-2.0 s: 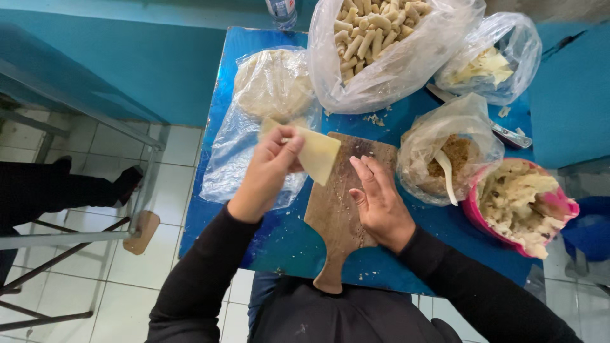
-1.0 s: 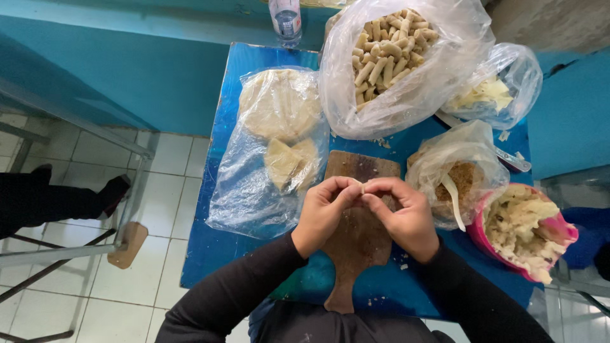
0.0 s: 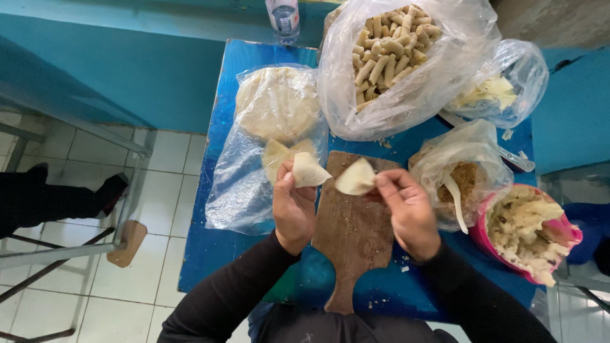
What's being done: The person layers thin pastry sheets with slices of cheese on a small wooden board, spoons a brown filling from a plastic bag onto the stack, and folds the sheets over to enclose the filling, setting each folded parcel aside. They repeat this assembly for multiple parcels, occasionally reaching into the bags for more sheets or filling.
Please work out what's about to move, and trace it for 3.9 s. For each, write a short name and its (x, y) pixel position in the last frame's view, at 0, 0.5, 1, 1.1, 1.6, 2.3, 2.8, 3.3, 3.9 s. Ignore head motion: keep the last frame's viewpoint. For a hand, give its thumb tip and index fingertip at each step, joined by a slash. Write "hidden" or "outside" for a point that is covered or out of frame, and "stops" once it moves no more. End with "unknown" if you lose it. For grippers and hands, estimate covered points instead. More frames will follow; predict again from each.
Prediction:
thin triangular pastry sheet: (308, 171) (330, 179) (361, 194) (361, 195) (357, 197) (357, 191) (352, 188) stops
left hand: (287, 177)/(299, 168) (325, 185)/(328, 189) (355, 197)/(351, 179) (353, 197)/(348, 174) (351, 198)/(347, 181) (351, 202)/(343, 194) (342, 196)/(336, 195) (328, 247)/(321, 242) (265, 196)/(271, 167)
right hand: (383, 181)/(375, 180) (377, 191)/(379, 180) (374, 194)/(365, 188) (373, 194)/(363, 188) (370, 188)/(374, 173) (368, 190)/(373, 180) (364, 192)/(369, 180) (365, 192)/(371, 183) (365, 195)/(373, 175)

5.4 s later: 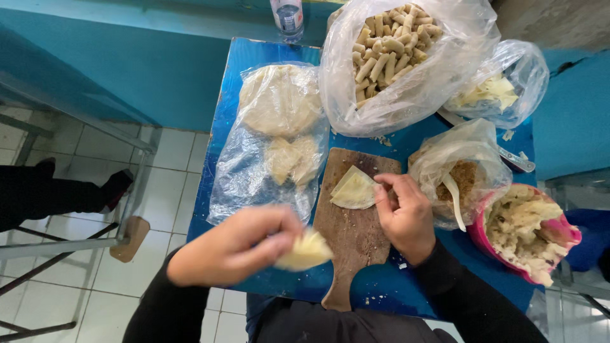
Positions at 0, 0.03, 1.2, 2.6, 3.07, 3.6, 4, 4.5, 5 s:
stack of triangular pastry sheets: (305, 251) (312, 243) (361, 205) (326, 172) (347, 186) (354, 192) stops
left hand: (288, 239)/(297, 239) (292, 221)/(298, 222) (350, 203)/(367, 190) (307, 169)/(315, 150) (333, 185)/(341, 161) outside outside outside/(554, 327) outside
right hand: (377, 188)/(379, 178) (378, 187)/(380, 178) (374, 204)/(378, 196) (370, 203)/(374, 197) (363, 204)/(373, 177) (358, 204)/(368, 183) (358, 205)/(366, 183) (358, 203)/(365, 181) (361, 206)/(370, 184)

